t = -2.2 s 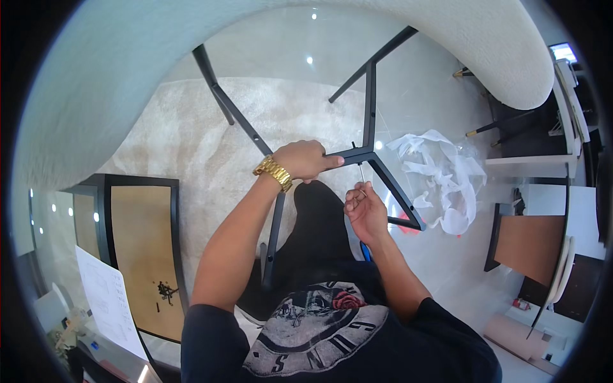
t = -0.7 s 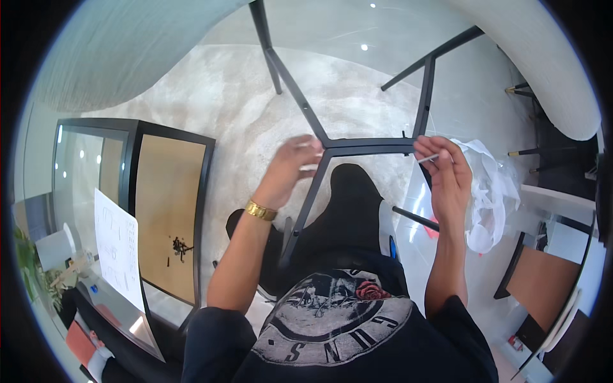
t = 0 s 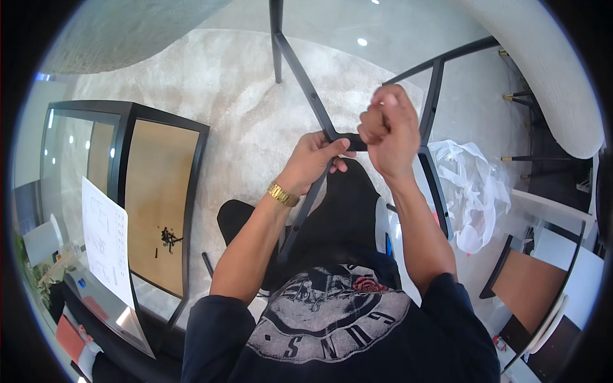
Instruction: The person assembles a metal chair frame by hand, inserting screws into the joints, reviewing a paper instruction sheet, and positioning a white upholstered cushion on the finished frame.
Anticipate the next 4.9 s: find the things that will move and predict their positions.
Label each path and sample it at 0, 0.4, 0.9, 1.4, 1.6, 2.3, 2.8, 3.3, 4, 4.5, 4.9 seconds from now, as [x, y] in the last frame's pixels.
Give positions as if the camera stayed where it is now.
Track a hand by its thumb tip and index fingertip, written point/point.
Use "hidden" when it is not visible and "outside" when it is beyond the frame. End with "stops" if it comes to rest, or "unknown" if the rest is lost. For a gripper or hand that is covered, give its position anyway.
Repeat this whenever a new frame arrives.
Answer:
black metal chair frame with white backrest: [356, 143] [370, 139] [360, 125] [381, 96] [375, 95] [382, 90] [380, 88] [381, 89] [382, 113] [388, 118] [378, 115]
black U-shaped metal leg piece: hidden hidden [225, 318] [259, 355] [265, 345] [267, 367] [305, 369] [297, 373] [297, 373] hidden hidden
left hand: [347, 138]/[348, 144] [345, 140]/[346, 148] [212, 254]/[212, 251] [262, 326]/[252, 337] [270, 332]/[268, 338] [273, 359]/[264, 366] [311, 361]/[304, 368] [243, 303]/[228, 316] [236, 278]/[218, 301] [236, 280]/[219, 305] [230, 278]/[216, 301]
right hand: [388, 95]/[379, 106] [393, 94]/[388, 89] [359, 100]/[360, 87] [364, 64]/[368, 58] [357, 65]/[359, 58] [362, 61]/[366, 55] [362, 59]/[365, 51] [364, 62]/[367, 56] [372, 89]/[379, 82] [373, 92]/[378, 86] [361, 89]/[373, 75]

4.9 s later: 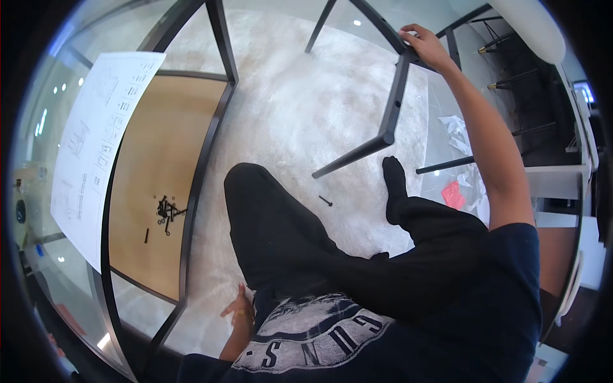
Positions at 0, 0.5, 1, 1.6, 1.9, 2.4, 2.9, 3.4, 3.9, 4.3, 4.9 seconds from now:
black screw: [326, 200] [326, 200] [326, 200] [326, 200] [326, 200] [326, 200] [326, 200] [326, 200] [323, 199] [321, 196] [314, 207]
left hand: [240, 284]/[221, 317] [234, 276]/[224, 303] [231, 259]/[212, 251] [225, 242]/[226, 247] [243, 246]/[236, 253] [268, 294]/[260, 302] [269, 303]/[257, 312] [235, 301]/[228, 301] [186, 222]/[184, 222] [182, 216]/[178, 214] [174, 216]/[173, 210]
right hand: [400, 33]/[402, 30] [446, 23]/[450, 18] [462, 191]/[469, 176] [442, 189]/[449, 192] [446, 190]/[450, 193] [441, 229]/[442, 238] [442, 232]/[446, 222] [337, 190]/[340, 185] [327, 199]/[328, 191] [329, 197]/[326, 193] [322, 215]/[310, 205]

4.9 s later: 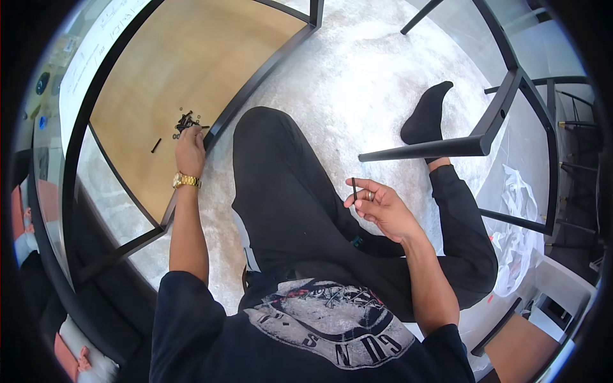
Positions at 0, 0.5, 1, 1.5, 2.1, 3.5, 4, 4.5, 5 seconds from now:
black screw: [354, 189] [370, 187] [375, 190] [390, 182] [395, 186] [447, 196] [473, 207] [472, 212] [468, 210]
small black washer: hidden hidden hidden [371, 175] [377, 177] [414, 183] [446, 189] [449, 194] [451, 196]
left hand: [196, 134]/[198, 128] [347, 143]/[353, 140] [359, 162]/[362, 160] [368, 172]/[365, 164] [376, 178]/[378, 169] [413, 180]/[414, 180] [443, 182]/[441, 178] [453, 187]/[452, 176] [446, 190]/[453, 177]
right hand: [356, 203]/[348, 186] [365, 190]/[361, 183] [376, 189]/[371, 179] [389, 188]/[386, 179] [393, 192]/[390, 184] [436, 197]/[438, 190] [450, 203]/[451, 199] [453, 213]/[455, 212] [450, 213]/[452, 214]

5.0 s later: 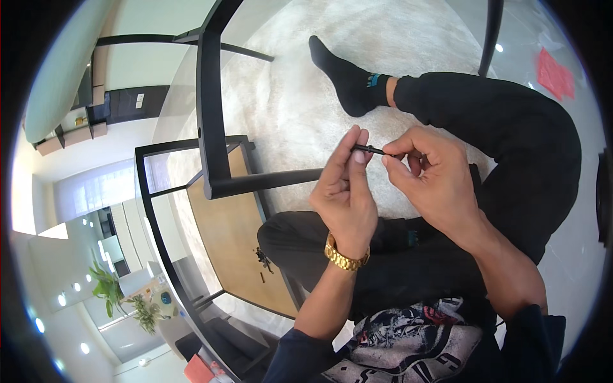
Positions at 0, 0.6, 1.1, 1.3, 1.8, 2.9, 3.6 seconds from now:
black screw: [374, 150] [362, 140] [250, 39] hidden hidden hidden hidden
left hand: [358, 152]/[352, 129] [353, 177]/[363, 142] [349, 204]/[320, 143] [357, 233]/[354, 207] [341, 227]/[333, 213] [343, 223]/[335, 210] [345, 221]/[336, 209]
right hand: [391, 162]/[396, 158] [375, 169]/[378, 145] [270, 47]/[282, 37] [234, 25]/[246, 17] [229, 23]/[243, 21] [229, 20]/[252, 21] [236, 14]/[265, 16]

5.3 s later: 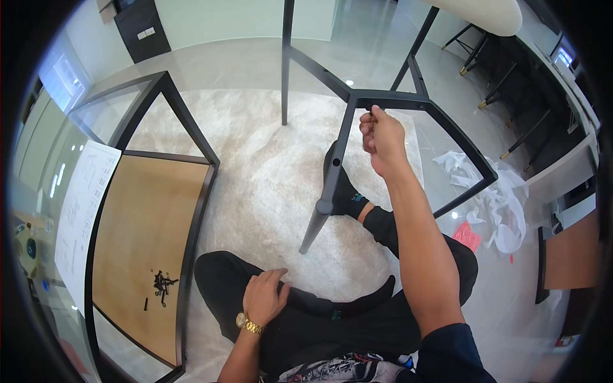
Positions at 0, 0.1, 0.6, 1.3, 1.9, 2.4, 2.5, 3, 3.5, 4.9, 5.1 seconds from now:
paper instruction sheet: [83, 220] [83, 220] [83, 220] [83, 220] [83, 220] [117, 234] [128, 235] [186, 184] [213, 191] [215, 184] [214, 185]
left hand: [288, 284]/[285, 272] [287, 283]/[284, 273] [288, 284]/[284, 273] [291, 283]/[286, 270] [93, 231]/[120, 207] [144, 256]/[145, 233] [149, 267]/[144, 241] [188, 220]/[194, 194] [212, 223]/[217, 201] stops
right hand: [375, 103]/[364, 117] [372, 105]/[361, 121] [370, 104]/[361, 118] [380, 106]/[373, 115] [375, 94]/[371, 110] [382, 97]/[376, 111] [380, 97]/[373, 111] [381, 101]/[377, 116] [379, 100]/[368, 113] [381, 99]/[378, 114] [383, 98]/[375, 112]

